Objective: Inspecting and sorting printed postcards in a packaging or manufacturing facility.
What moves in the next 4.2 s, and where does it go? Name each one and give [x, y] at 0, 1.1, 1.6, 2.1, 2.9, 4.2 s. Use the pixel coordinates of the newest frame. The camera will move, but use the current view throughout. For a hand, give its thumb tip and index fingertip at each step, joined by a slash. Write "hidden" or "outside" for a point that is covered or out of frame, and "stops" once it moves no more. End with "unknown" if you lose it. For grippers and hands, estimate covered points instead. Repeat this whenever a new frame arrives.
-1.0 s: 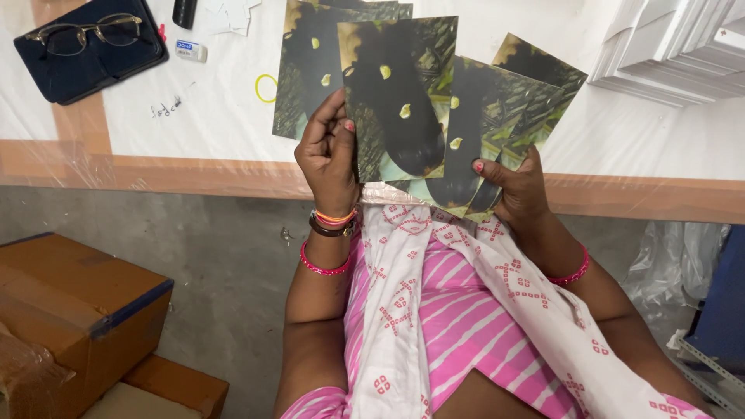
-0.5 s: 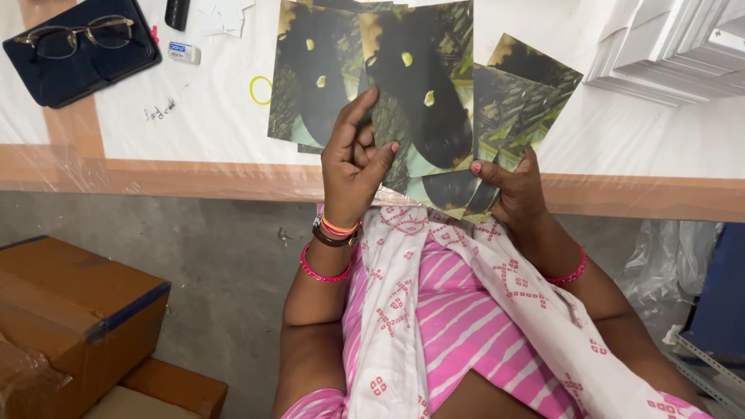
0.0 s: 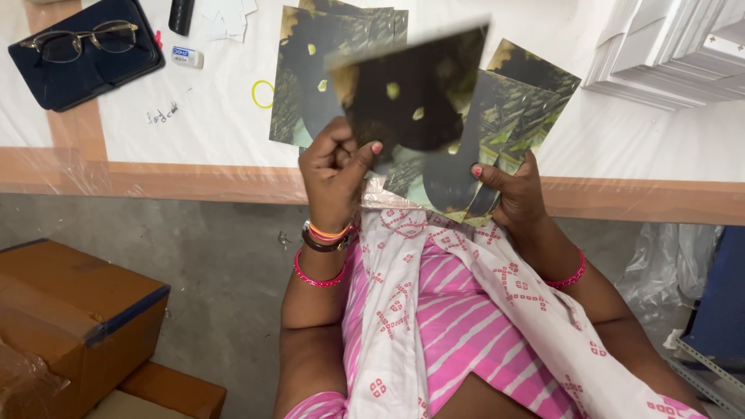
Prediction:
dark green printed postcard: [407, 91] [357, 82] [340, 84] stops
fanned bunch of printed postcards: [501, 134] [485, 130] [486, 127] [484, 122] stops
left hand: [376, 148]/[365, 136] [311, 115]/[314, 102] [445, 185]/[389, 119] [473, 195]/[415, 112] [460, 194]/[413, 112] [423, 147]/[402, 116]
right hand: [476, 167]/[485, 131] [486, 167]/[487, 129] [485, 163]/[485, 130] [491, 164]/[489, 131] [478, 167]/[489, 126] [478, 167]/[484, 127]

